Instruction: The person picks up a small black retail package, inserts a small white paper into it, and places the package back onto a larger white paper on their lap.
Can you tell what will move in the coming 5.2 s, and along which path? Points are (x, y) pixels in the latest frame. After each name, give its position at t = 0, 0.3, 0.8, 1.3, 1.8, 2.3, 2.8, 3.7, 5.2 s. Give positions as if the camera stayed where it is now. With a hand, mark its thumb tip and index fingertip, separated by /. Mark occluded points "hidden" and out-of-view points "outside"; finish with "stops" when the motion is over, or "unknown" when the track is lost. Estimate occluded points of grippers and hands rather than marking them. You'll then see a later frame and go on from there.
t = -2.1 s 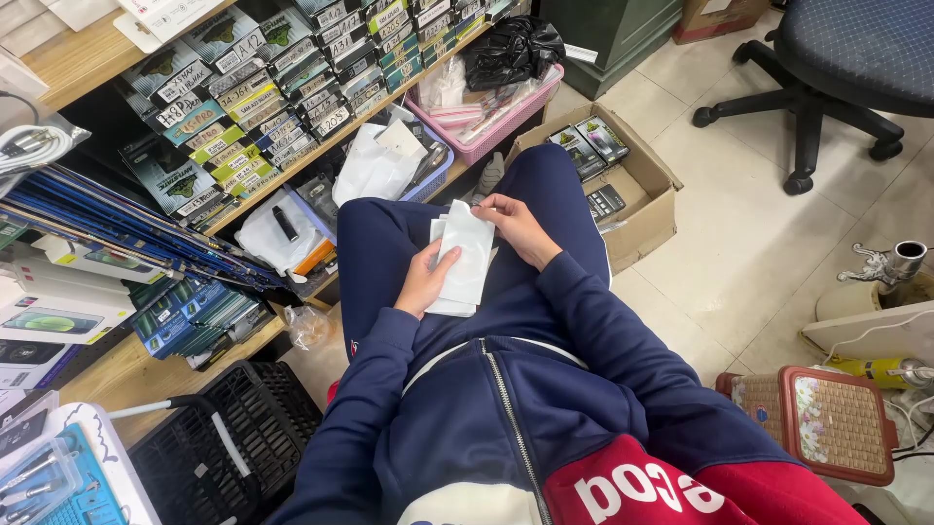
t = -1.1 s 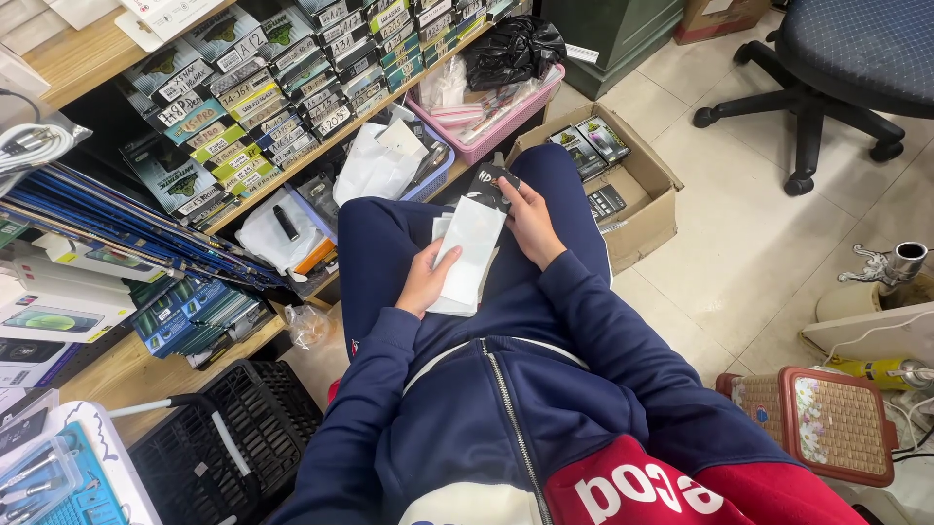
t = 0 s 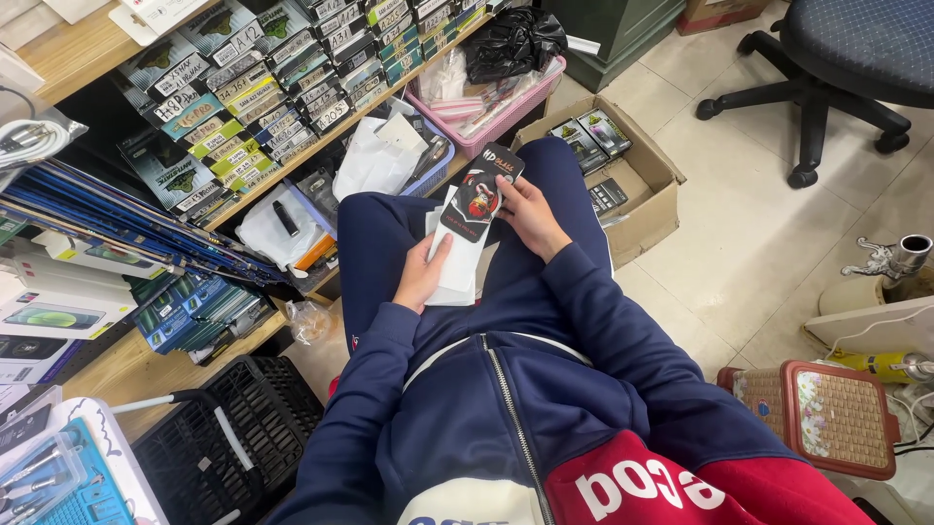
black HD Glass screen protector: (482, 193) (477, 201) (461, 201) (463, 198) (469, 201) stops
right hand: (493, 174)/(489, 182) (486, 184)/(486, 172) (462, 212)/(454, 175) (461, 221)/(443, 207) (466, 209)/(465, 168) (458, 228)/(442, 209) (460, 224)/(457, 182) (480, 190)/(495, 147) (461, 222)/(458, 176)

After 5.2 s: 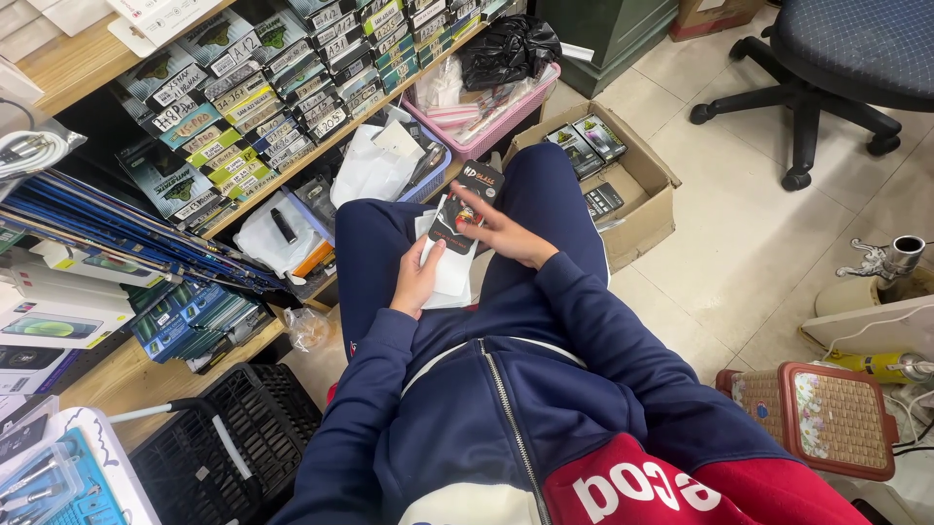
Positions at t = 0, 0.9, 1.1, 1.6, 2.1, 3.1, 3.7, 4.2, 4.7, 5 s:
black HD Glass screen protector: (466, 207) (461, 204) (462, 203) (468, 208) (458, 202) (445, 199) (463, 206) (442, 198) (452, 203) (468, 209)
left hand: (450, 237)/(454, 243) (446, 239)/(448, 242) (445, 238)/(449, 244) (454, 240)/(457, 242) (441, 236)/(446, 239) (433, 234)/(438, 235) (449, 238)/(452, 237) (431, 232)/(435, 235) (439, 234)/(442, 236) (456, 240)/(454, 237)
right hand: (457, 226)/(453, 181) (449, 240)/(438, 207) (451, 247)/(434, 232) (473, 198)/(492, 152) (450, 246)/(434, 232) (452, 248)/(437, 243) (476, 197)/(488, 157) (449, 252)/(434, 242) (466, 209)/(454, 187) (478, 194)/(492, 154)

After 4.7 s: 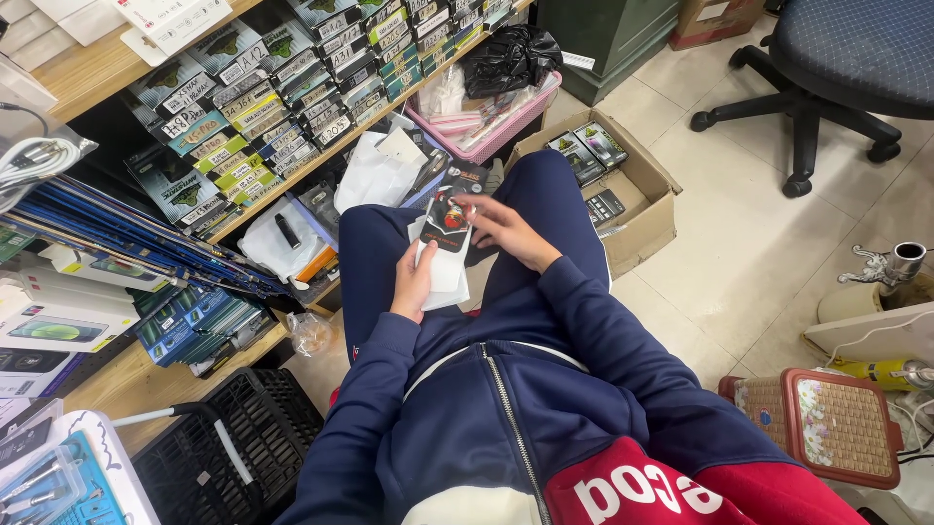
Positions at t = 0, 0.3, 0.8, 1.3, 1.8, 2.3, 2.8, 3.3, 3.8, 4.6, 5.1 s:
black HD Glass screen protector: (454, 209) (470, 215) (466, 212) (473, 218) (466, 214) (470, 216) (466, 213) (471, 215) (465, 213) (466, 213) (458, 209)
right hand: (468, 215)/(456, 193) (480, 200)/(493, 161) (451, 264)/(432, 238) (486, 195)/(491, 162) (448, 262)/(430, 228) (468, 210)/(462, 186) (449, 258)/(434, 225) (465, 215)/(463, 183) (451, 250)/(437, 215) (472, 209)/(477, 170) (456, 242)/(438, 236)

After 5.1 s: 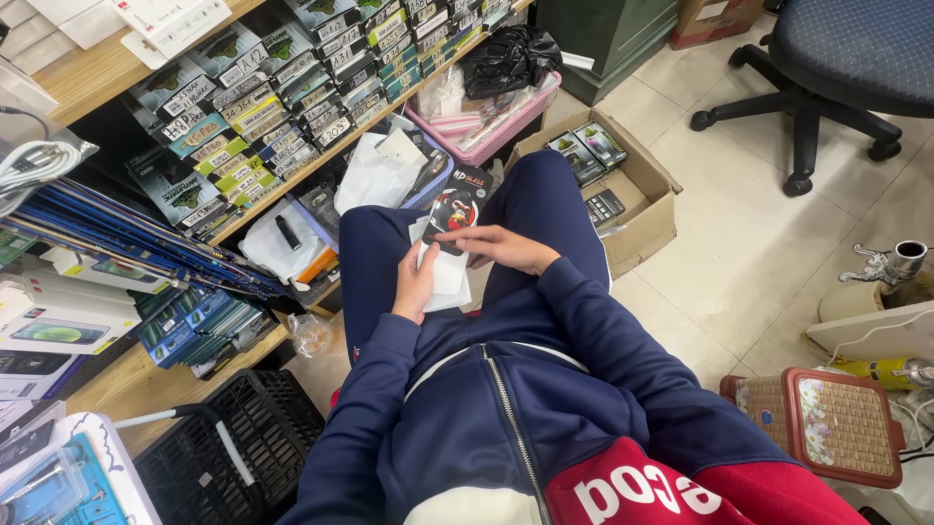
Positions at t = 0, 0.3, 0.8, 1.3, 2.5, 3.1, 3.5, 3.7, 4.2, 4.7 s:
white paper sleeve: (448, 254) (453, 255) (448, 253) (441, 253) (461, 278) (462, 276) (453, 283) stops
black HD Glass screen protector: (457, 210) (465, 214) (456, 211) (448, 206) (460, 229) (469, 208) (480, 198) (480, 194) (472, 197) (458, 222)
right hand: (456, 243)/(437, 236) (474, 206)/(480, 170) (469, 216)/(469, 181) (455, 250)/(438, 246) (459, 225)/(455, 218) (472, 208)/(473, 196) (483, 197)/(485, 189) (485, 195)/(488, 183) (480, 203)/(480, 184) (464, 226)/(458, 200)

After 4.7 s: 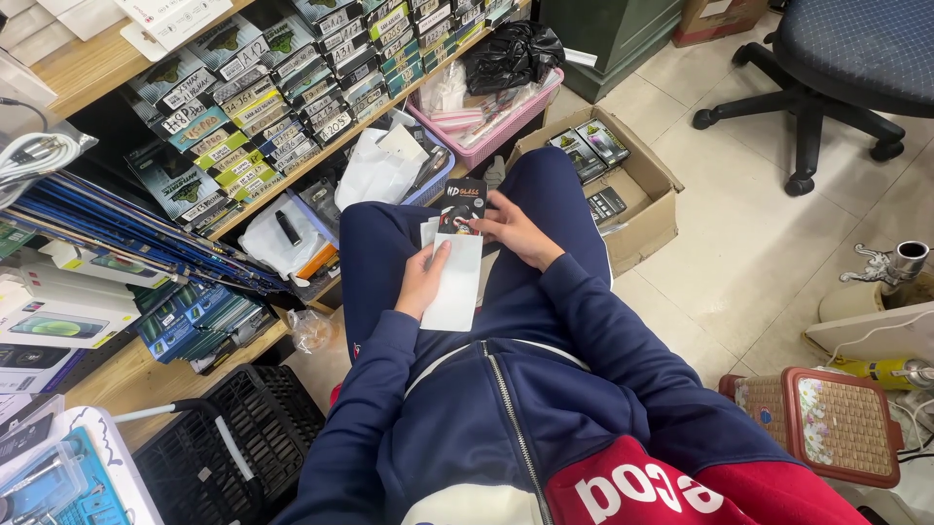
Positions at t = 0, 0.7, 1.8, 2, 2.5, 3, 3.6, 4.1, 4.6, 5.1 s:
white paper sleeve: (452, 281) (451, 281) (459, 252) (480, 215) (644, 178) (623, 238) (617, 230) stops
left hand: (450, 244)/(457, 250) (447, 241)/(453, 244) (446, 238)/(457, 243) (431, 238)/(448, 243) (433, 241)/(458, 242) (435, 243)/(461, 244) (437, 240)/(462, 244) (440, 253)/(456, 246) (454, 255)/(456, 239) (444, 247)/(440, 228)
right hand: (467, 223)/(461, 197) (463, 241)/(457, 224) (475, 215)/(470, 205) (510, 185)/(507, 166) (656, 188)/(657, 182) (611, 254)/(620, 247) (605, 241)/(631, 226) (557, 161)/(553, 146) (468, 228)/(464, 216) (481, 211)/(478, 202)

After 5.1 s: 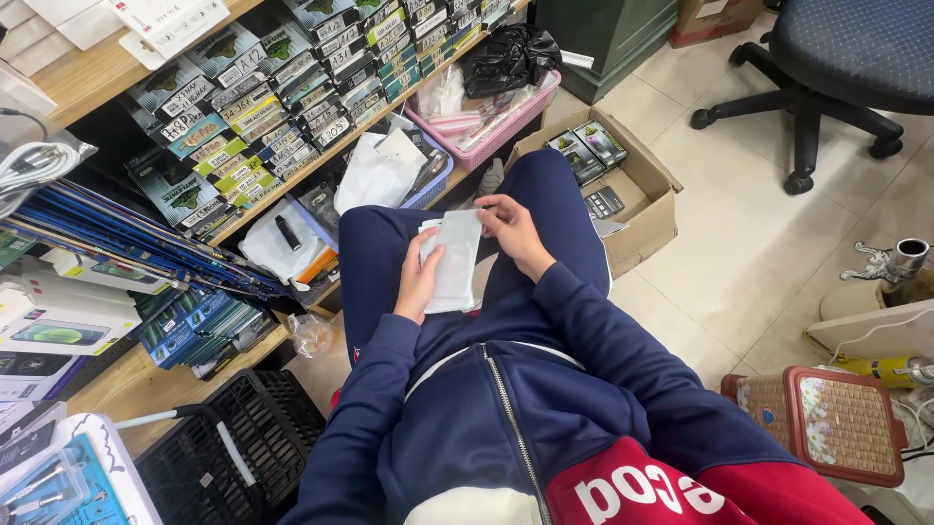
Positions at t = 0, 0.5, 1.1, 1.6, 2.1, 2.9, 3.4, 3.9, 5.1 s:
black HD Glass screen protector: hidden hidden hidden (485, 203) (482, 195) (479, 208) (470, 214) (464, 211) (470, 217)
left hand: (442, 249)/(439, 230) (454, 248)/(447, 241) (462, 253)/(456, 250) (471, 258)/(467, 257) (463, 252)/(460, 255) (451, 242)/(457, 251) (452, 243)/(455, 246) (446, 242)/(449, 243) (454, 245)/(457, 248)
right hand: (479, 213)/(476, 203) (482, 205)/(477, 195) (487, 202)/(480, 205) (498, 190)/(493, 194) (478, 196)/(476, 203) (485, 192)/(486, 200) (482, 204)/(495, 159) (452, 247)/(437, 235) (476, 205)/(482, 169)

